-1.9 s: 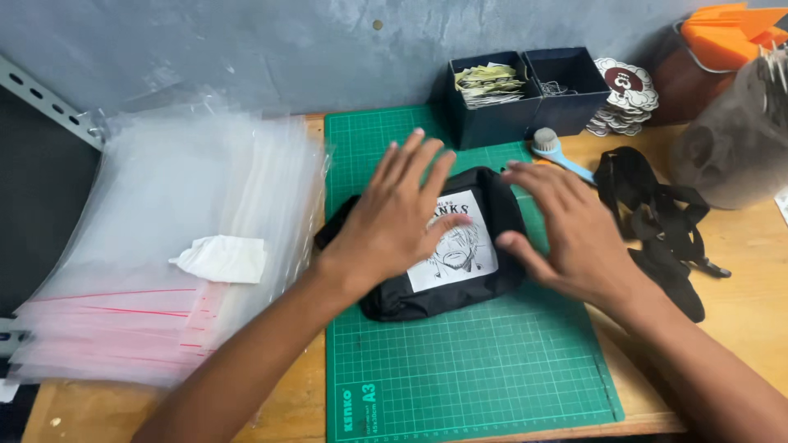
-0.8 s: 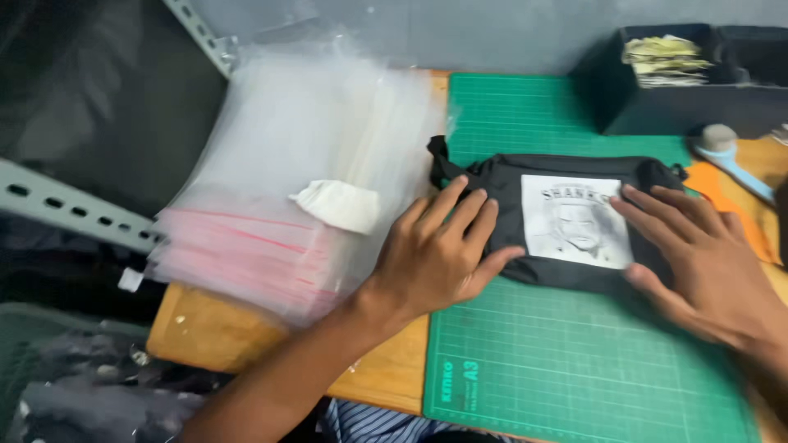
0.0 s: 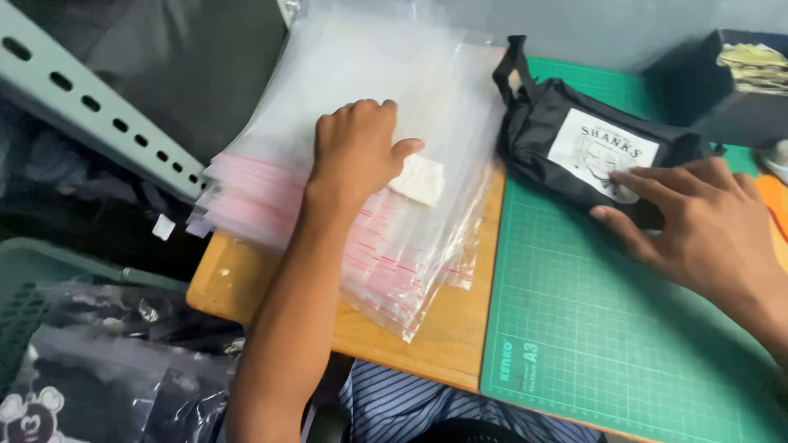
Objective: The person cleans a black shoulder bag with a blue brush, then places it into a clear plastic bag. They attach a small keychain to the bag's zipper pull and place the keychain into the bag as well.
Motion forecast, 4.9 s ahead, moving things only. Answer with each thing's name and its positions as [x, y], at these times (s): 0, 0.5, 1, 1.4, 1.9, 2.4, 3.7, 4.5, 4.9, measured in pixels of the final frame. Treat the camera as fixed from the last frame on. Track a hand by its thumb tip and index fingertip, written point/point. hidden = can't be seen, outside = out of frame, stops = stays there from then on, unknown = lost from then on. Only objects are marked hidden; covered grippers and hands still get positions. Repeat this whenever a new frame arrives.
black pouch with Shanks print: [601, 154] [608, 130] [618, 136] stops
clear zip bag with red seal: hidden [364, 134] [368, 134] [372, 96] [362, 73] [591, 120] [702, 315] stops
crumpled white tissue: [419, 180] [419, 180] [447, 129] [470, 88] [440, 166] stops
small black cloth: hidden hidden hidden hidden hidden hidden outside [676, 351] outside
left hand: [418, 139]/[382, 135] [351, 132]/[336, 125] [377, 153]/[357, 134] [335, 69]/[315, 76] [297, 24]/[277, 38] [433, 92]/[421, 74] [630, 371]/[660, 303] [608, 398]/[675, 299] [623, 399]/[683, 301]
right hand: [603, 217]/[621, 176] [573, 177]/[600, 158] [400, 198]/[389, 176] [453, 82]/[447, 80] [382, 182]/[391, 80] [734, 84]/[657, 93] outside [700, 388]/[671, 354] outside

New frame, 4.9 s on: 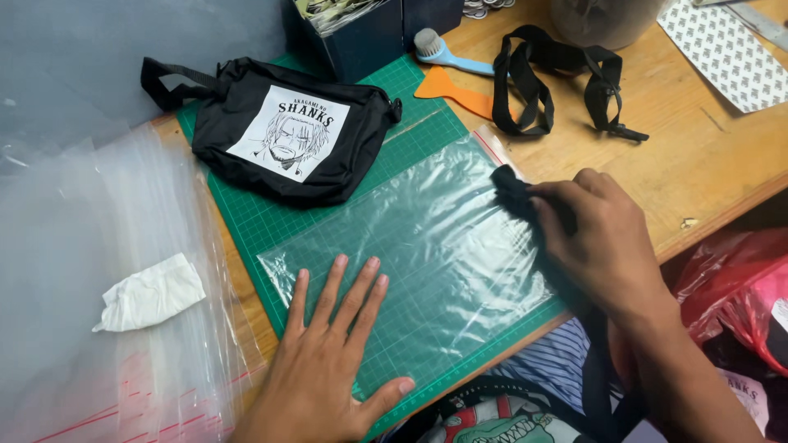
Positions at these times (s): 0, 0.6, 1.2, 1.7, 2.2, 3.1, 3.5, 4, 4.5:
small black cloth: [517, 194] [349, 259] [448, 180] [319, 254] [453, 156] [350, 275] [453, 145] [516, 184] [564, 170]
left hand: [415, 382]/[386, 275] [425, 392]/[378, 288] [387, 395]/[376, 294] [395, 400]/[375, 300] [403, 404]/[375, 297] [396, 411]/[370, 302] [402, 408]/[370, 299] [401, 408]/[370, 299] [382, 422]/[362, 302]
right hand: [537, 207]/[534, 188] [374, 273]/[373, 259] [463, 195]/[455, 181] [346, 260]/[355, 245] [457, 162]/[471, 158] [385, 283]/[381, 258] [475, 155]/[480, 141] [535, 200]/[543, 191] [390, 212]/[392, 138]

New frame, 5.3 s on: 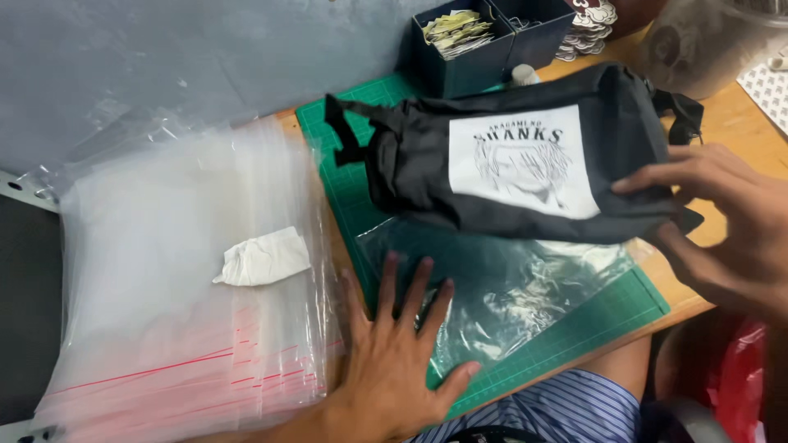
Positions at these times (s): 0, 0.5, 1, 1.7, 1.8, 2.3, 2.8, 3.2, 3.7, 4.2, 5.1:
black pouch with Shanks print: [520, 160] [496, 238] [500, 227] [487, 235] [479, 241] stops
left hand: [478, 367]/[450, 282] [481, 360]/[436, 334] [457, 354]/[424, 309] [467, 342]/[443, 299] [469, 354]/[462, 292] [471, 362]/[464, 289] [531, 185]/[528, 98] [450, 23]/[444, 24] [429, 36]/[432, 43] [544, 37]/[524, 34] outside
right hand: [625, 215]/[618, 187] [611, 257]/[577, 222] [571, 233]/[571, 197] [552, 249]/[555, 210] [544, 252]/[546, 207] [501, 162]/[496, 123] [540, 94]/[537, 62] [480, 25]/[480, 33] [462, 32]/[460, 30] [586, 53]/[574, 55] [599, 28]/[602, 18]

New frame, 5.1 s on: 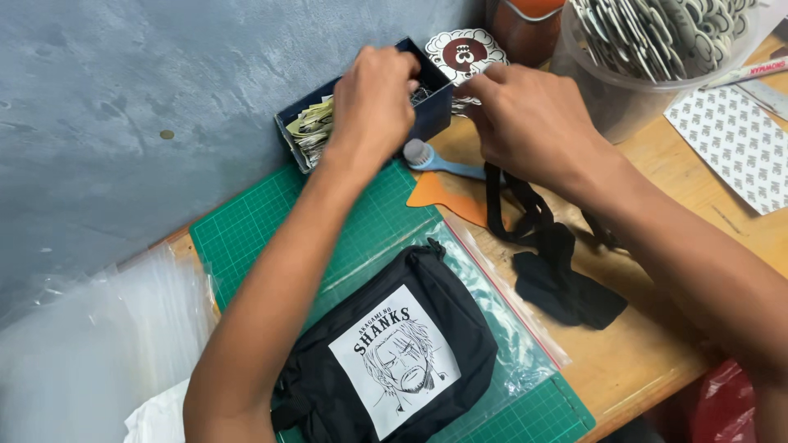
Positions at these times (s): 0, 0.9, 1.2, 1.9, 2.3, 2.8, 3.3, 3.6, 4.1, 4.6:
skull-shaped hang tag: [465, 55] hidden hidden [444, 50] [460, 39] [350, 230] [326, 414] stops
small metal ball chain: hidden hidden hidden hidden [439, 43] [272, 292] [308, 373] [327, 417] [356, 314] [376, 318]
left hand: [414, 78]/[417, 73] [379, 80]/[385, 75] [392, 56]/[389, 58] [393, 4]/outside [439, 59]/[451, 31] [280, 296]/[292, 278] outside [338, 428]/[320, 394] [387, 385]/[340, 332] [393, 400]/[340, 339]
right hand: [470, 110]/[472, 96] [416, 84]/[416, 71] [417, 51]/[414, 50] [475, 82]/[457, 74] [470, 70]/[489, 62] [367, 200]/[365, 188] outside/[265, 374] [353, 415]/[350, 395] [378, 324]/[399, 312] [386, 322]/[387, 305]

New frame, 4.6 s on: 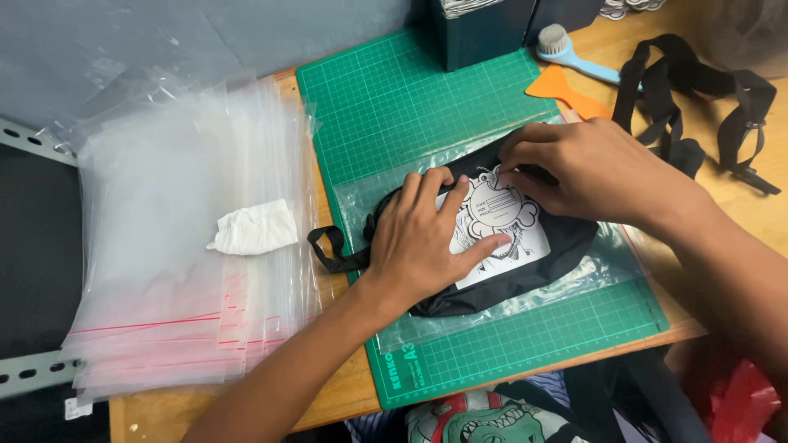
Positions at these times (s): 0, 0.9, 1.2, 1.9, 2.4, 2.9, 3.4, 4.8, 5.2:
skull-shaped hang tag: [496, 203] [486, 225] [477, 227] [447, 175] [462, 176] [470, 181] [471, 177] [460, 171] [461, 162]
small metal ball chain: [497, 176] [490, 163] [493, 177] [462, 183] hidden hidden hidden [467, 182] [470, 177]
left hand: [508, 241]/[464, 181] [507, 250]/[466, 196] [504, 258]/[465, 179] [450, 192]/[443, 159] [478, 221]/[454, 167] [487, 234]/[457, 170] [485, 233]/[457, 172] [445, 207]/[443, 163] [456, 206]/[456, 171]
right hand: [510, 179]/[510, 167] [506, 177]/[506, 172] [512, 185]/[508, 177] [473, 192]/[478, 182] [480, 182]/[498, 182] [477, 185]/[493, 181] [475, 187]/[484, 179] [477, 182]/[482, 173] [479, 174]/[485, 167]

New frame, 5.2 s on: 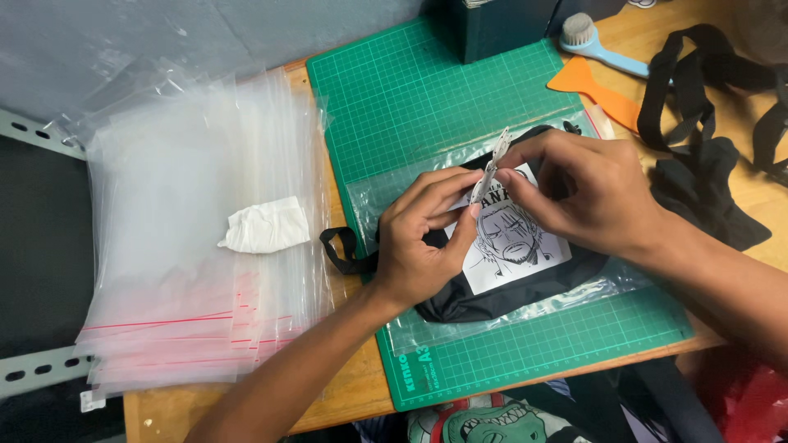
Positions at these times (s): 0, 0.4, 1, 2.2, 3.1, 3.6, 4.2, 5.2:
skull-shaped hang tag: [490, 169] [492, 170] [491, 170] [494, 165] [468, 227] [454, 222] [445, 215] [444, 219]
small metal ball chain: [492, 179] [495, 173] [491, 178] hidden [490, 210] [489, 204] [490, 180] [497, 174]
left hand: [478, 209]/[478, 173] [485, 212]/[487, 179] [490, 215]/[486, 179] [481, 215]/[495, 192] [447, 222]/[486, 186] [459, 203]/[481, 177] stops
right hand: [502, 175]/[508, 169] [504, 173]/[510, 166] [500, 178]/[505, 172] [512, 184]/[499, 182] [505, 209]/[508, 203] [514, 194]/[511, 192] [524, 173]/[524, 170] [521, 168]/[529, 157]

